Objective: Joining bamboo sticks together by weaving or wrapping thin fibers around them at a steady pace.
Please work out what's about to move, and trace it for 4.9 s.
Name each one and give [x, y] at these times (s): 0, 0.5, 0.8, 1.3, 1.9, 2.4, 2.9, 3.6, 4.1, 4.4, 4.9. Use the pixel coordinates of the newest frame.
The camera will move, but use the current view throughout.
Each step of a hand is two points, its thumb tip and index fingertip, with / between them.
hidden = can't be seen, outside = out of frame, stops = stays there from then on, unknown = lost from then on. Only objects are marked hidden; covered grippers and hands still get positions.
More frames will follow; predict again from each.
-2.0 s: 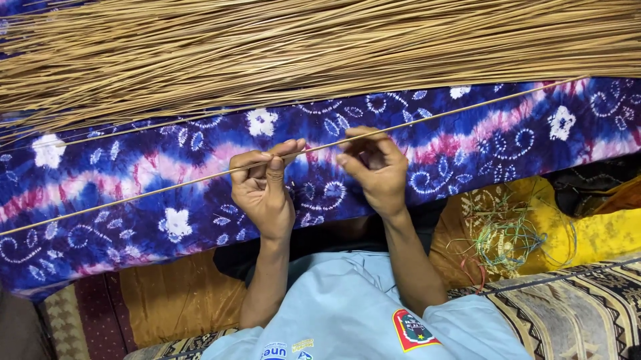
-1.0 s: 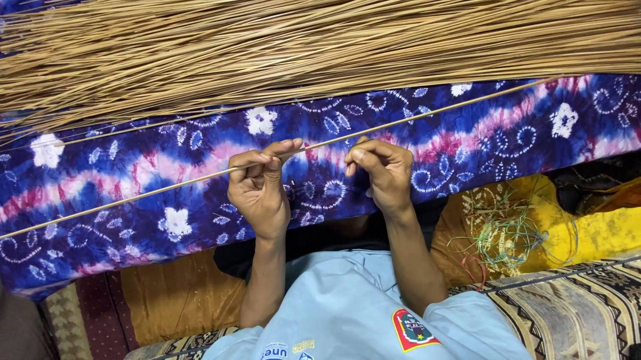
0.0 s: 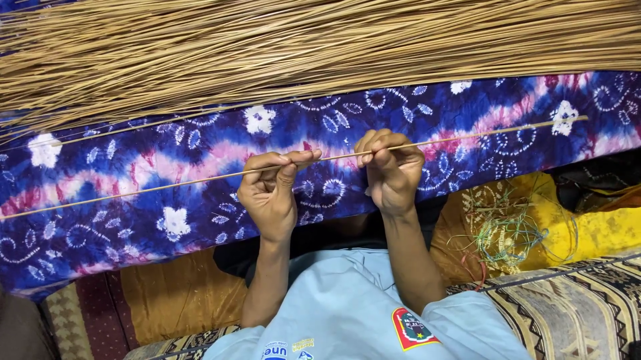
long thin bamboo stick: [285, 165] [273, 162] [272, 157] [263, 156] [250, 158] [246, 159] [228, 163] [215, 162] [216, 168] stops
left hand: [290, 161]/[286, 162] [303, 155]/[296, 155] [297, 151]/[285, 152] [296, 149]/[283, 151] [303, 151]/[294, 152] [303, 151]/[291, 151] [298, 152]/[292, 151] [298, 151]/[294, 149] [306, 154]/[299, 156] [303, 155]/[296, 158] [311, 159]/[301, 159]
right hand: [377, 152]/[373, 150] [359, 149]/[353, 146] [374, 143]/[373, 129] [377, 135]/[375, 124] [380, 144]/[383, 131] [399, 144]/[392, 132] [402, 136]/[397, 125] [403, 153]/[387, 132] [416, 141]/[387, 136] [390, 147]/[377, 140] [403, 148]/[386, 132]

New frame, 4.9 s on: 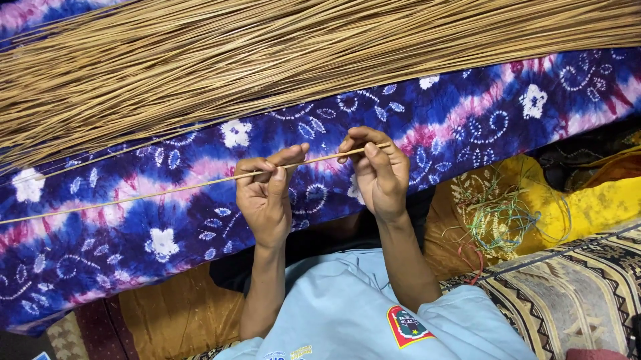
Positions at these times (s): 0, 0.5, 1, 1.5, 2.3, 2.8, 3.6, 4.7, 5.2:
long thin bamboo stick: [188, 187] [190, 183] [191, 185] [199, 190] [200, 182] [200, 179] [199, 175] [261, 153] [258, 143]
left hand: [280, 166]/[271, 168] [287, 165]/[278, 165] [295, 164]/[286, 167] [303, 164]/[295, 169] [295, 163]/[287, 168] [289, 161]/[281, 166] [303, 160]/[285, 154] [157, 178]/[166, 177] [169, 178]/[154, 170]
right hand: [370, 145]/[353, 131] [348, 155]/[338, 144] [341, 158]/[339, 170] [351, 153]/[348, 163] [352, 159]/[348, 166] [350, 169]/[350, 188] [352, 152]/[350, 140] [509, 102]/[516, 103] [507, 90]/[531, 83]

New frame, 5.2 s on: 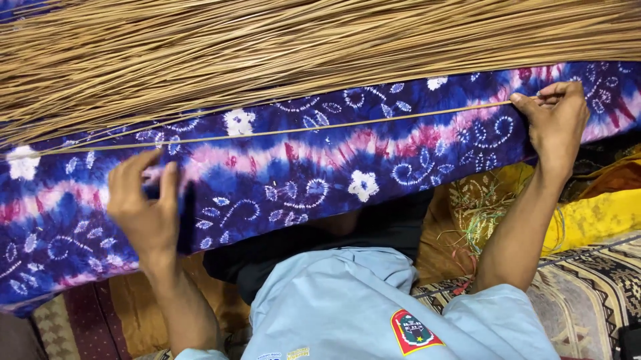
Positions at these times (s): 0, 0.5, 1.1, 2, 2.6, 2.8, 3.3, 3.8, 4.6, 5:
long thin bamboo stick: [262, 133] [258, 158] stops
long thin bamboo stick: hidden hidden hidden [317, 136] [339, 138] [328, 122] [410, 173] [383, 102] [418, 168] [416, 154]
left hand: [171, 164]/[156, 155] [220, 167]/[204, 171] [196, 146]/[205, 127] [197, 147]/[227, 157] [269, 151]/[303, 156] [197, 150]/[229, 145] [173, 161]/[196, 152] [224, 156]/[244, 150] [206, 169]/[220, 161] [188, 177]/[209, 170]
right hand: [516, 97]/[541, 91] [512, 96]/[543, 87] [354, 44]/[353, 44] [415, 109]/[434, 95] [391, 117]/[379, 119] [429, 111]/[413, 116] [328, 161]/[319, 161] [315, 123]/[306, 131] [296, 150]/[290, 154] [293, 154]/[287, 156]

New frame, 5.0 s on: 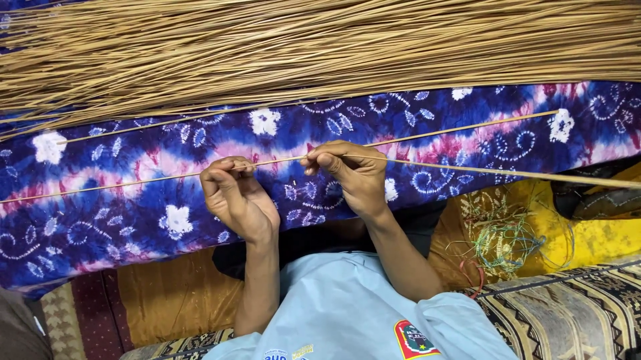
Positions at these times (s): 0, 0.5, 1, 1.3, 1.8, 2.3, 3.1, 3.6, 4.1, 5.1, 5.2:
long thin bamboo stick: [441, 166] [441, 161] [441, 164] [436, 169] [427, 165] [407, 170] [400, 168] [390, 168] [354, 165] [356, 168] [350, 163]
left hand: [213, 172]/[233, 167] [224, 173]/[237, 172] [241, 169]/[253, 170] [253, 174]/[265, 174] [258, 171]/[268, 172] [262, 173]/[273, 175] [260, 169]/[276, 167] [276, 172]/[287, 174] [269, 166]/[279, 171] [227, 170]/[243, 175] [232, 170]/[247, 175]
right hand: [318, 157]/[312, 159] [315, 159]/[308, 161] [310, 166]/[304, 167] [304, 169]/[298, 172] [310, 169]/[302, 169] [299, 174]/[293, 175] [313, 169]/[305, 174] [308, 169]/[301, 174] [312, 164]/[302, 164] [300, 183]/[294, 170] [317, 163]/[307, 164]

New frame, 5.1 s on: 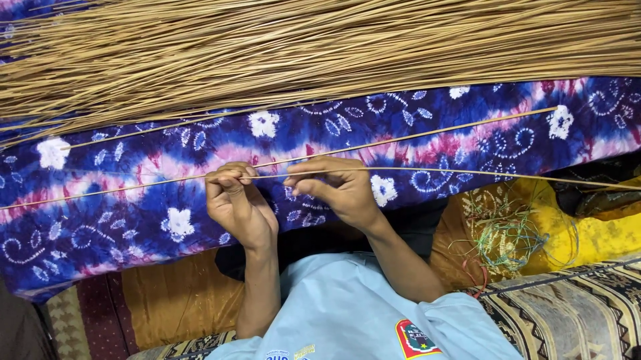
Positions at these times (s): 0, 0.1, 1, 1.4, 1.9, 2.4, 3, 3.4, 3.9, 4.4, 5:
long thin bamboo stick: [351, 169] [345, 164] [336, 159] [341, 180] [336, 179] [331, 162] [326, 170] [322, 172] [322, 167] [322, 171] [322, 161]
left hand: [223, 174]/[239, 179] [227, 174]/[243, 179] [270, 176]/[284, 177] [242, 170]/[268, 182] [235, 169]/[267, 177] [249, 192]/[275, 194] [238, 183]/[258, 176] [262, 174]/[286, 174] [267, 168]/[287, 173] [288, 165]/[307, 174] [273, 163]/[293, 167]
right hand: [295, 185]/[289, 172] [312, 165]/[302, 166] [317, 157]/[303, 166] [296, 178]/[285, 183] [302, 174]/[289, 176] [311, 166]/[297, 176] [314, 163]/[296, 169] [316, 164]/[305, 150] [324, 161]/[319, 150] [318, 166]/[311, 157] [329, 152]/[322, 148]

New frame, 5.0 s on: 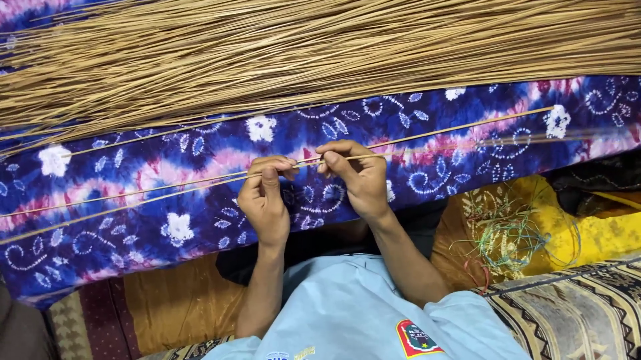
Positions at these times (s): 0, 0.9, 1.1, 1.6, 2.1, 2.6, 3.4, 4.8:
long thin bamboo stick: [319, 163] [293, 151] [288, 153] [286, 158] [293, 143] [301, 137] [304, 140] [302, 155]
left hand: [270, 165]/[291, 169] [201, 178]/[180, 151] [150, 186]/[138, 148] [145, 191]/[177, 185] [225, 172]/[247, 181] [295, 175]/[297, 183] [223, 156]/[222, 124] [241, 162]/[240, 135]
right hand: [326, 154]/[319, 150] [365, 138]/[359, 133] [365, 138]/[359, 133] [365, 137]/[358, 135] [374, 131]/[366, 125] [379, 128]/[369, 123] [372, 129]/[364, 125] [354, 139]/[346, 137]

